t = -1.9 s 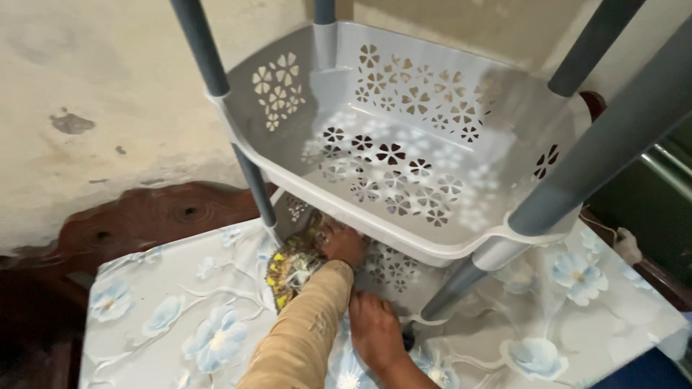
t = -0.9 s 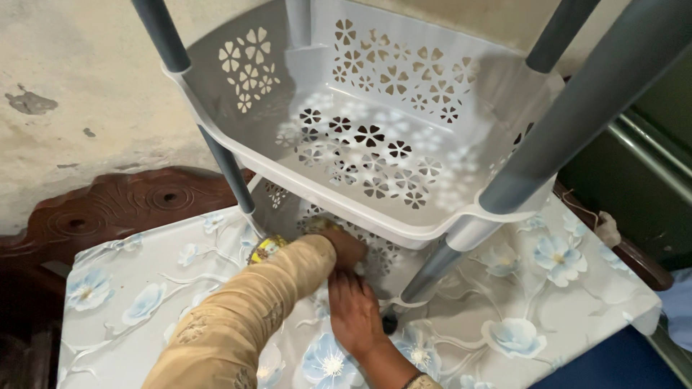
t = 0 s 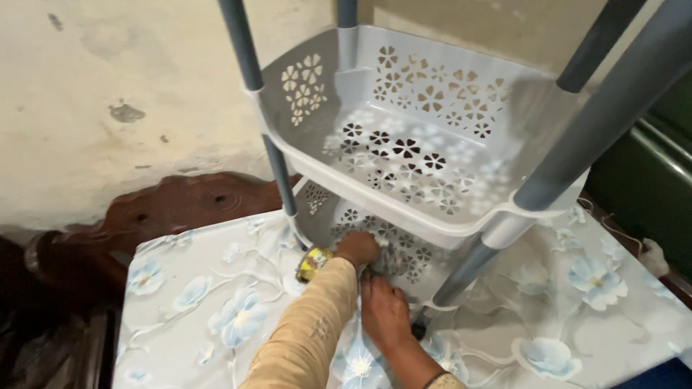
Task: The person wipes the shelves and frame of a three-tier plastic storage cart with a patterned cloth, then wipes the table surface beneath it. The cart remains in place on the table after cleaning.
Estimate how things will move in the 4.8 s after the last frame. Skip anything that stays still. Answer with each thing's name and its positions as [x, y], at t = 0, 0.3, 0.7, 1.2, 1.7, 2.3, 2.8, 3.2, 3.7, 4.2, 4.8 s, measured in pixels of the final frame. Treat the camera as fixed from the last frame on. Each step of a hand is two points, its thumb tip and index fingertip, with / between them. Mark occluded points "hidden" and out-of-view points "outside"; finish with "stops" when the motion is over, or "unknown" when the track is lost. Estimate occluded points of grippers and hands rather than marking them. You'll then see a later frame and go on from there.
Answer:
gray three-tier plastic cart: [409, 162] [409, 162] [409, 162] [409, 162] [409, 162] [409, 162] [409, 162] [409, 162] [400, 144] [397, 146] [391, 146]
patterned cloth: [319, 259] [336, 263] [300, 301] [351, 275] [362, 301] [264, 312] [367, 387] [498, 335] [459, 319] [451, 334] [479, 311]
left hand: [378, 253]/[376, 251] [326, 235]/[333, 237] [297, 266]/[310, 263] [323, 291]/[313, 254] [334, 293]/[307, 255] [244, 302]/[222, 285] [229, 315]/[221, 297] [393, 323]/[381, 294] [456, 282]/[429, 290] [451, 281]/[427, 289] [439, 280]/[416, 289]
right hand: [370, 299]/[367, 273] [365, 308]/[363, 278] [294, 338]/[312, 282] [358, 213]/[360, 197] [370, 262]/[375, 258] [283, 302]/[271, 290] [390, 359]/[384, 346] [562, 268]/[562, 263] [425, 324]/[444, 292] [454, 303]/[456, 277] [502, 248]/[487, 226]

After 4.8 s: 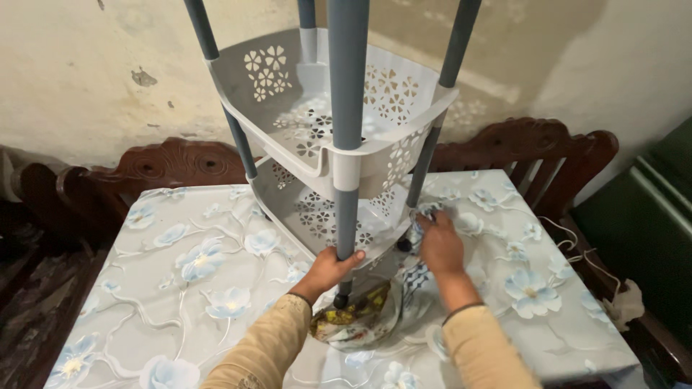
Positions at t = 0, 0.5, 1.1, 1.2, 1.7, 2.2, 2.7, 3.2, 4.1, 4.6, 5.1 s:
gray three-tier plastic cart: [335, 132] [364, 137] [394, 127] [399, 123] [398, 121] [395, 119] [408, 124] [396, 111] [411, 134] [407, 123] [457, 153]
patterned cloth: [395, 290] [432, 287] [380, 310] [369, 308] [395, 289] [371, 287] [327, 281] [251, 251] [303, 209] [304, 216] [277, 239]
left hand: [362, 253]/[347, 263] [405, 243]/[394, 228] [327, 228]/[310, 201] [334, 225]/[317, 212] [331, 226]/[318, 210] [330, 223]/[315, 204] [317, 254]/[290, 231] [243, 215]/[213, 214] [311, 163]/[307, 150] [321, 217]/[315, 210] [267, 238]/[266, 231]
right hand: [426, 239]/[416, 217] [462, 278]/[484, 262] [392, 254]/[402, 229] [364, 262]/[369, 236] [434, 237]/[443, 221] [395, 233]/[405, 224] [319, 272]/[324, 254] [311, 216]/[328, 196] [338, 226]/[340, 233] [338, 222]/[339, 227] [444, 273]/[435, 279]

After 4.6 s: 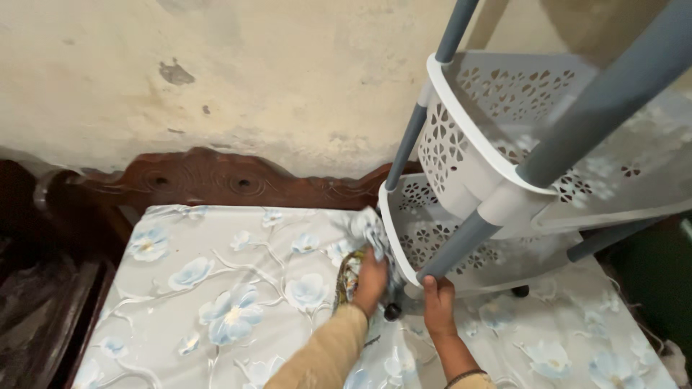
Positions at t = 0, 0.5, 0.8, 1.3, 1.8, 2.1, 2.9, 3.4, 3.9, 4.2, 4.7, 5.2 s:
gray three-tier plastic cart: [546, 178] [595, 218] [659, 259] outside [661, 245] [645, 234] [535, 200] outside [553, 195] [441, 152] [470, 195] [378, 191]
patterned cloth: [362, 251] [356, 294] [377, 291] [402, 299] [452, 349] [459, 353] [416, 254] [672, 350] outside outside outside [681, 309]
left hand: [385, 255]/[374, 244] [347, 293]/[340, 281] [375, 280]/[372, 271] [411, 293]/[401, 276] outside/[494, 352] [508, 353]/[495, 329] [404, 221]/[404, 214] outside [555, 173]/[550, 80] [380, 114]/outside [547, 221]/[471, 137] [301, 210]/[239, 150]
right hand: [430, 278]/[420, 276] [562, 353]/[537, 351] outside/[659, 377] [503, 325]/[544, 334] [562, 345]/[571, 352] [566, 353]/[569, 362] [479, 309]/[476, 311] [564, 323]/[567, 304] unknown

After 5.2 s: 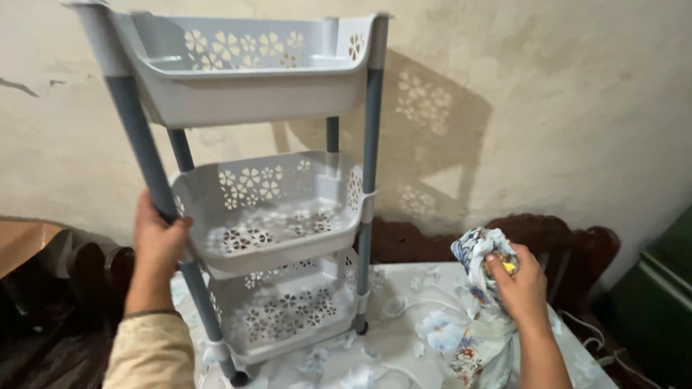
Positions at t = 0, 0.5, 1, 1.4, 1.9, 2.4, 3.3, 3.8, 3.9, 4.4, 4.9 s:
gray three-tier plastic cart: [276, 227] [333, 250] stops
patterned cloth: [483, 297] [464, 311] [422, 367] outside outside [401, 301] [529, 284] [562, 305] [491, 299] [435, 335] outside
left hand: [187, 217]/[159, 190] [356, 311]/[353, 279] [387, 357]/[395, 326] [391, 363]/[401, 336] [430, 365]/[436, 339] [412, 381]/[394, 344] outside/[394, 370] outside/[393, 370] outside/[393, 369] outside/[393, 370] outside/[394, 375]
right hand: [490, 256]/[507, 244] [474, 297]/[483, 276] [413, 370]/[429, 341] [401, 376]/[400, 353] outside/[612, 383] [395, 305]/[394, 279] [534, 294]/[527, 281] [564, 313]/[568, 299] [505, 299]/[508, 286] [451, 349]/[440, 330] outside

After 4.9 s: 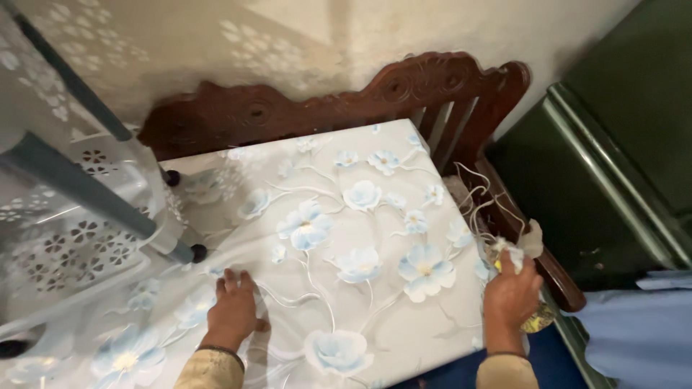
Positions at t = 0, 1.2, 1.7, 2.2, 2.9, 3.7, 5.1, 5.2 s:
gray three-tier plastic cart: [38, 157] [38, 157] [38, 157] [38, 157] [38, 157] outside outside outside
patterned cloth: [517, 270] [469, 219] [420, 286] [344, 276] [80, 349] [115, 327] stops
left hand: [266, 331]/[244, 271] [253, 312]/[238, 281] [309, 289]/[286, 263] [344, 313]/[345, 273] [58, 375]/[45, 350] [84, 220]/[81, 205] [81, 223]/[88, 218] [76, 227]/[83, 224]
right hand: [504, 271]/[503, 249] [446, 239]/[452, 227] [395, 316]/[398, 285] [364, 266]/[362, 252] [165, 169]/[191, 156] [179, 178]/[189, 180] [183, 177]/[189, 180] [185, 179]/[191, 181]

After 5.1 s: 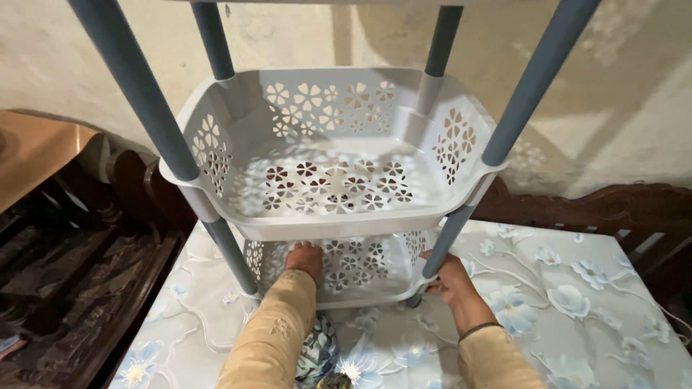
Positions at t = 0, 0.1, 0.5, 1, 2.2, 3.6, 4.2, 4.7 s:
gray three-tier plastic cart: [335, 184] [335, 183] [333, 185] [441, 204] [604, 255] [516, 260] stops
patterned cloth: [321, 354] [321, 354] [321, 354] [321, 354] [321, 354] [321, 354] [282, 353] [281, 345]
left hand: [316, 254]/[317, 250] [316, 257]/[316, 255] [330, 328]/[329, 302] [370, 320]/[373, 320] [451, 297]/[452, 300] [256, 259]/[279, 248] [243, 326]/[239, 324] [233, 314]/[235, 299]
right hand: [426, 250]/[421, 252] [426, 251]/[422, 252] [427, 250]/[422, 250] [519, 316]/[510, 309] outside [268, 278]/[277, 250] [262, 325]/[285, 282] [238, 342]/[257, 302]

